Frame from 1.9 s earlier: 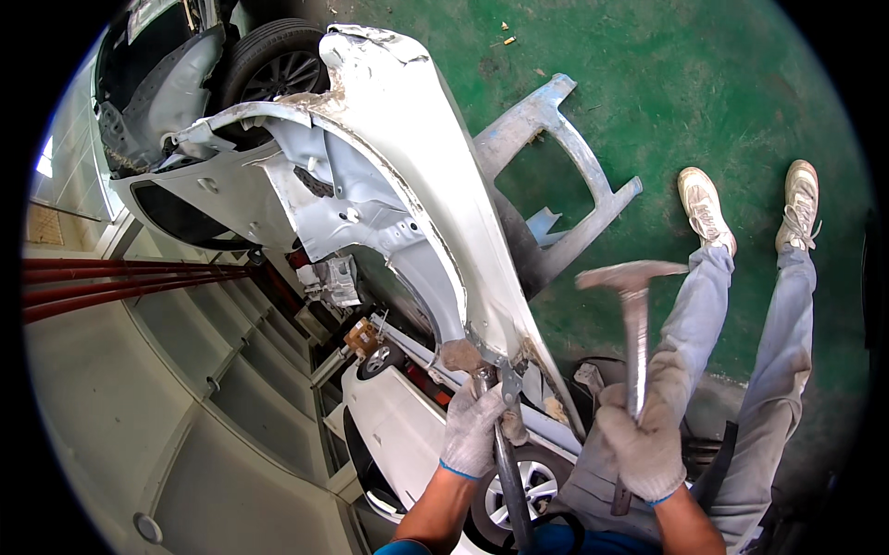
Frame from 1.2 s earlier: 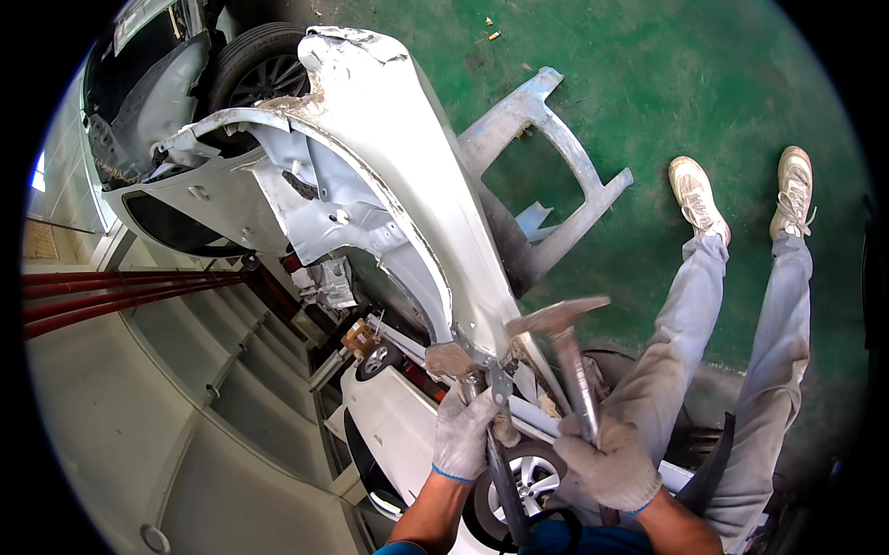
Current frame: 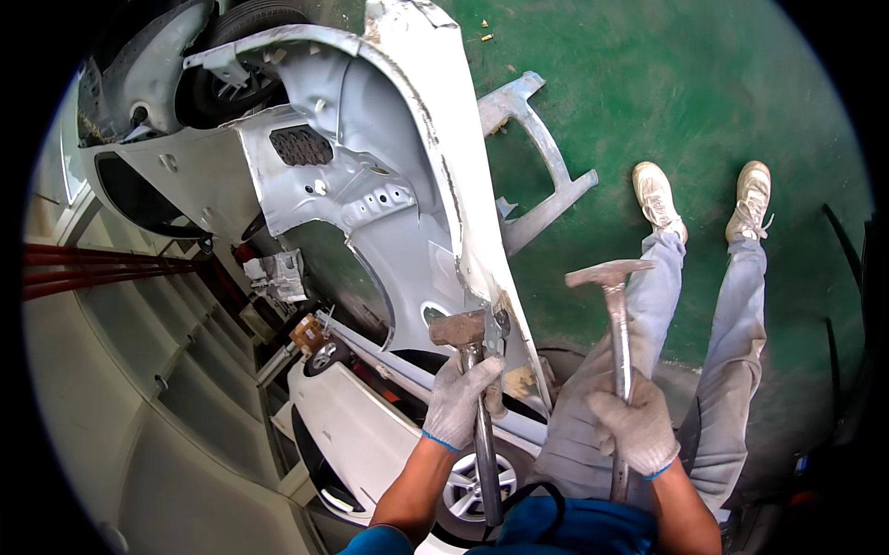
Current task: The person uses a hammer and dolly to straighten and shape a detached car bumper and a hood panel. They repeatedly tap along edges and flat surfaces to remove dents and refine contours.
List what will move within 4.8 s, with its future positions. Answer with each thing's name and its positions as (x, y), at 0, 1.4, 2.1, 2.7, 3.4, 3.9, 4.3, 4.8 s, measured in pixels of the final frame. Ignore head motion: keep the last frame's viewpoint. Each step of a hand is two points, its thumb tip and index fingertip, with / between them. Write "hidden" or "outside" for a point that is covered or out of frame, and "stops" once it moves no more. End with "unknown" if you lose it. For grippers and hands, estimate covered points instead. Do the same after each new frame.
steel body hammer with chisel peen: (620, 354) (597, 394) (698, 368) (501, 348) (499, 345) (494, 355) (520, 345) (407, 343)
rusty short-handled sledgehammer: (476, 387) (499, 407) (489, 430) (624, 413) (604, 383) (603, 383) (613, 374) (610, 374)
left hand: (498, 358)/(493, 369) (521, 386)/(518, 386) (489, 408)/(497, 407) (613, 368)/(619, 388) (572, 337)/(591, 353) (568, 343)/(587, 355) (577, 332)/(595, 345) (576, 336)/(595, 347)
right hand: (594, 397)/(597, 394) (584, 426)/(588, 424) (671, 421)/(681, 404) (509, 389)/(510, 323) (501, 376)/(488, 314) (502, 387)/(482, 331) (533, 383)/(527, 326) (462, 378)/(446, 329)

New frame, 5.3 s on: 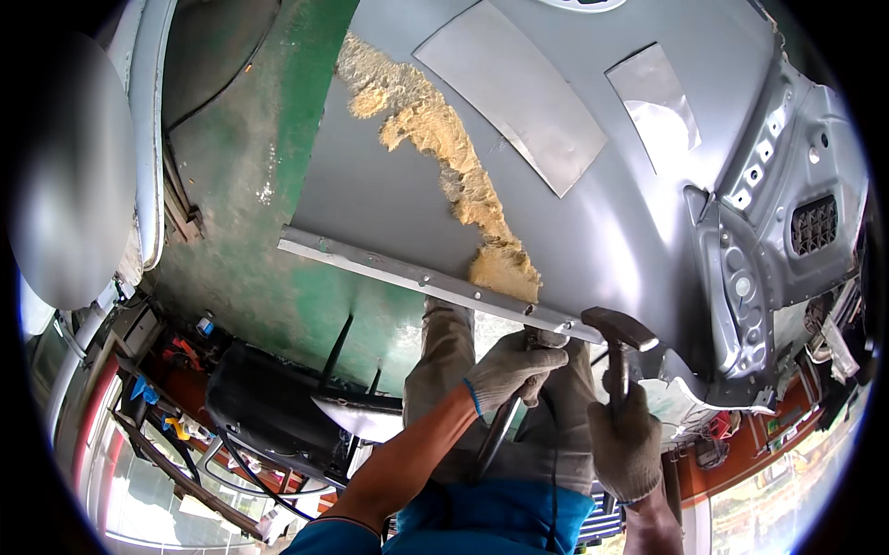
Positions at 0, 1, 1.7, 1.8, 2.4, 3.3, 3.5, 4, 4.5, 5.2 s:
steel body hammer with chisel peen: (618, 386) (634, 385) (622, 394) (608, 392) (625, 405) (643, 394) (646, 399) (595, 454) (501, 345) (508, 285)
rusty short-handled sledgehammer: (524, 377) (526, 371) (524, 377) (522, 377) (521, 369) (546, 378) (540, 376) (498, 391) (579, 280) (596, 314)
left hand: (564, 354)/(546, 362) (567, 350)/(547, 362) (568, 349)/(550, 365) (568, 348)/(549, 364) (559, 340)/(545, 356) (582, 357)/(566, 367) (572, 354)/(556, 364) (536, 403)/(525, 373) (573, 296)/(572, 254) (588, 302)/(596, 268)
right hand: (598, 409)/(616, 391) (603, 405)/(614, 385) (588, 410)/(595, 393) (587, 409)/(592, 394) (577, 405)/(583, 389) (612, 414)/(612, 405) (617, 424)/(616, 405) (586, 458)/(575, 433) (512, 359)/(488, 326) (513, 314)/(491, 296)

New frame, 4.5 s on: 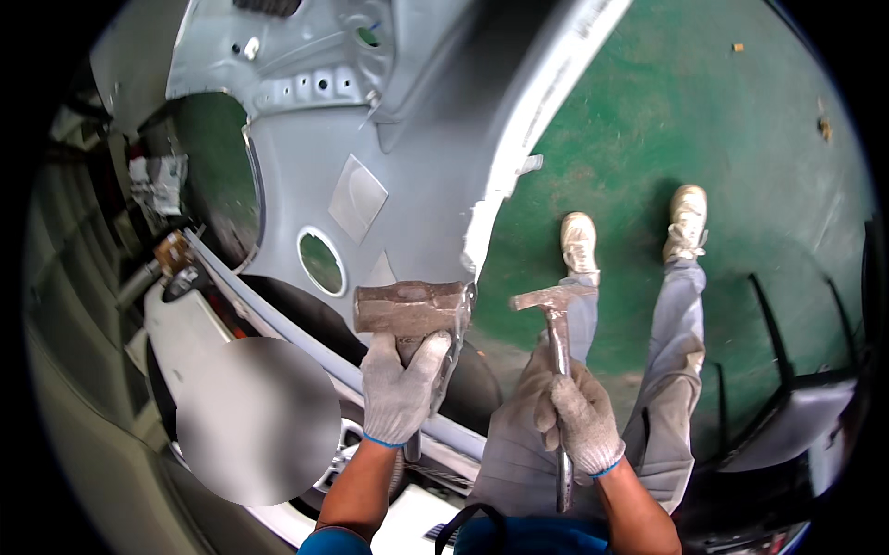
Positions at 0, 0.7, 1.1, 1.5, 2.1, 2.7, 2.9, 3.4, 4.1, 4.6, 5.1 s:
steel body hammer with chisel peen: (561, 368) (485, 350) (482, 348) (555, 323) (498, 350) (493, 386) (535, 373) (479, 391) (524, 382) (476, 397) (502, 403)
rusty short-handled sledgehammer: (410, 347) (402, 358) (404, 358) (409, 354) (404, 361) (401, 383) (401, 382) (400, 386) (399, 394) (399, 386) (407, 389)
left hand: (439, 339)/(425, 325) (431, 336)/(410, 326) (430, 332)/(411, 324) (435, 332)/(419, 324) (425, 332)/(415, 336) (430, 370)/(412, 356) (430, 368)/(411, 354) (430, 371)/(411, 356) (423, 379)/(407, 367) (423, 374)/(409, 360) (431, 380)/(415, 363)
right hand: (556, 375)/(541, 368) (472, 373)/(468, 375) (484, 360)/(479, 362) (516, 338)/(511, 339) (485, 374)/(477, 374) (477, 405)/(478, 400) (499, 387)/(496, 384) (466, 409)/(471, 403) (490, 393)/(489, 389) (464, 408)/(466, 407) (479, 416)/(481, 411)

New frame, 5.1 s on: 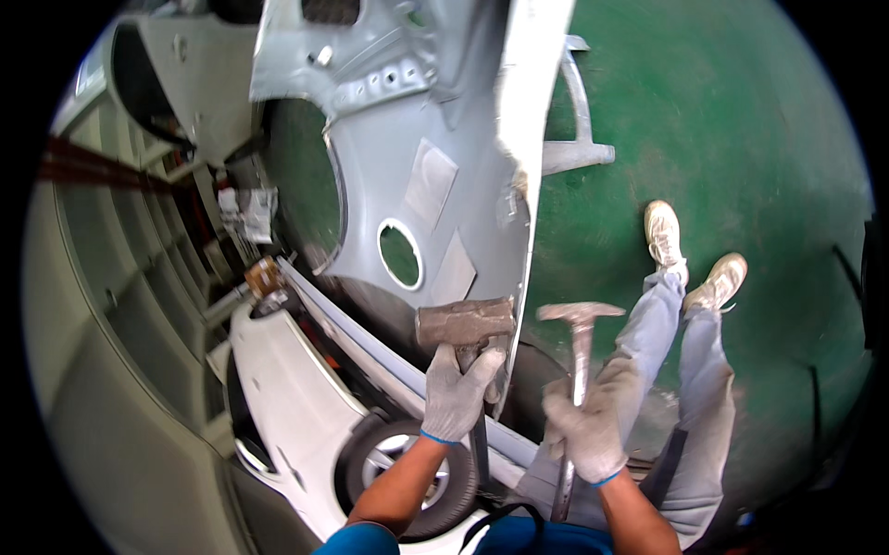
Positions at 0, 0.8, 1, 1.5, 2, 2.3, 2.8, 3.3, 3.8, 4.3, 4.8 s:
steel body hammer with chisel peen: (578, 384) (581, 326) (559, 324) (535, 330) (518, 324) (527, 332) (527, 326) (553, 347) (555, 384) (637, 406) (611, 408)
rusty short-handled sledgehammer: (469, 366) (594, 389) (595, 379) (611, 375) (614, 375) (608, 375) (599, 377) (599, 380) (590, 396) (479, 448) (462, 395)
left hand: (496, 354)/(482, 339) (597, 331)/(600, 356) (596, 319)/(604, 339) (607, 311)/(611, 331) (605, 310)/(616, 333) (600, 311)/(608, 331) (592, 311)/(599, 338) (589, 322)/(599, 346) (582, 346)/(590, 370) (484, 441)/(497, 434) (482, 386)/(478, 378)
right hand: (549, 398)/(553, 397) (571, 386)/(592, 289) (555, 378)/(563, 283) (540, 382)/(526, 284) (523, 371)/(512, 293) (532, 373)/(517, 295) (541, 374)/(530, 308) (556, 397)/(560, 352) (558, 417)/(552, 379) (605, 441)/(642, 416) (591, 429)/(595, 418)

